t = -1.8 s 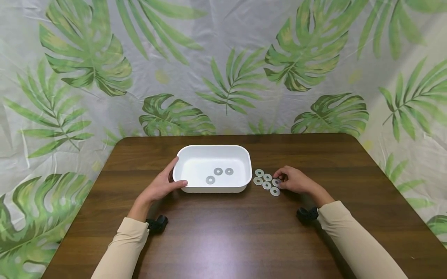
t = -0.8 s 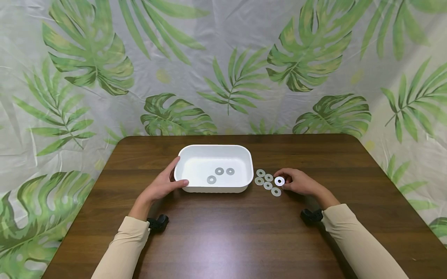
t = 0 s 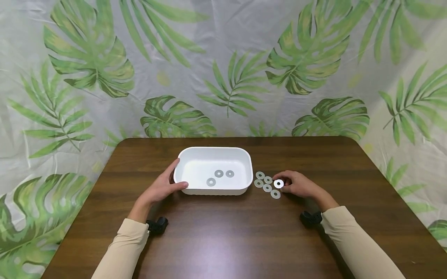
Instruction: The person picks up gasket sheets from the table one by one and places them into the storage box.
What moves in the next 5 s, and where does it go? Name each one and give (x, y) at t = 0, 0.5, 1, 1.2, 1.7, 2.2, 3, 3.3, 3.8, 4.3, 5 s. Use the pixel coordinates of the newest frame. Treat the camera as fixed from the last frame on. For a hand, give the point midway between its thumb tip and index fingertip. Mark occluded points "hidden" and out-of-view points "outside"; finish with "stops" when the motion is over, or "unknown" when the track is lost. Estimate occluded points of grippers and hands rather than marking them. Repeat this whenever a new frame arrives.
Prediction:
gray metal ring gasket: (279, 184) (279, 183) (279, 179) (278, 174) (268, 160) (247, 152) (231, 152) (234, 152) (236, 154) (238, 178) (238, 178)
right hand: (279, 184) (280, 184) (280, 180) (278, 175) (268, 161) (248, 153) (232, 153) (235, 153) (236, 156) (240, 153) (260, 161)

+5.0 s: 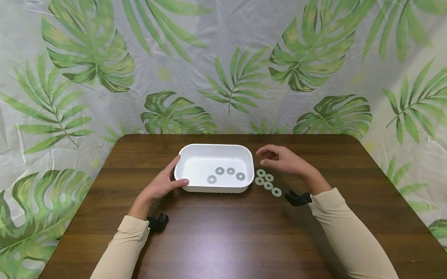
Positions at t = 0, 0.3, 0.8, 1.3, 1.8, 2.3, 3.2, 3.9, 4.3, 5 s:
gray metal ring gasket: (277, 192) (277, 192) (277, 192) (277, 192) (277, 192) (276, 190) (276, 190) (276, 187) (278, 183) (277, 183)
right hand: (262, 158) (273, 168) (281, 178) (282, 185) (277, 188) (277, 190) (279, 189) (279, 186) (281, 185) (279, 181)

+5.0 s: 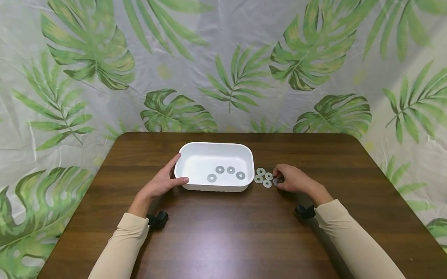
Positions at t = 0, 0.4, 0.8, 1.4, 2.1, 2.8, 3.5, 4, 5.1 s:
gray metal ring gasket: (277, 181) (278, 182) (281, 182) (280, 182) (281, 176) (266, 151) (246, 141) (229, 140) (212, 146)
right hand: (279, 180) (278, 181) (279, 181) (282, 182) (282, 177) (268, 153) (246, 142) (231, 141) (213, 148)

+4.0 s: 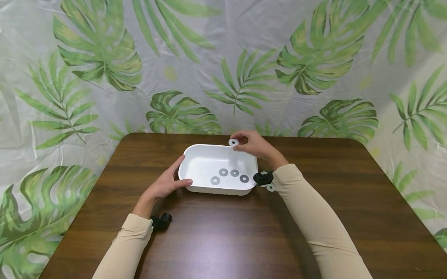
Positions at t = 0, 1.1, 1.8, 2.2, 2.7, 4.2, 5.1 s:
gray metal ring gasket: (233, 143) (216, 149) (214, 169) stops
right hand: (235, 144) (217, 150) (218, 149) (230, 154) (252, 160) (277, 179) (275, 180)

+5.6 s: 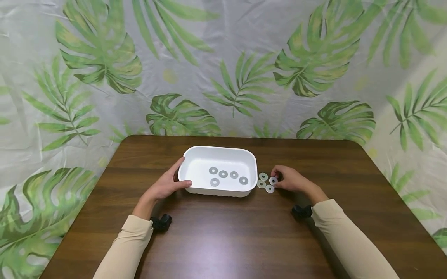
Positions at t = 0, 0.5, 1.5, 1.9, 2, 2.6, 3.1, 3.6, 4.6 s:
gray metal ring gasket: (273, 181) (273, 180) (274, 178) (272, 166) (270, 164) (253, 144) (236, 142) (232, 145) (244, 173)
right hand: (275, 180) (275, 180) (275, 179) (273, 167) (271, 165) (255, 146) (238, 143) (233, 146) (244, 144)

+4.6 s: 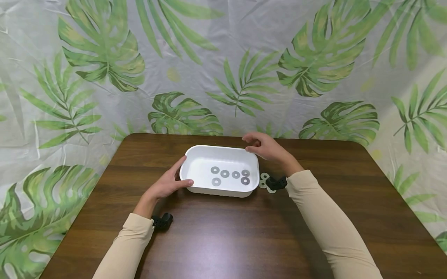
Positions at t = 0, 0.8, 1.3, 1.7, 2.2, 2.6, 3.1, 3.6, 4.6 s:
right hand: (247, 144) (273, 167) (279, 183) (275, 186) (274, 188) stops

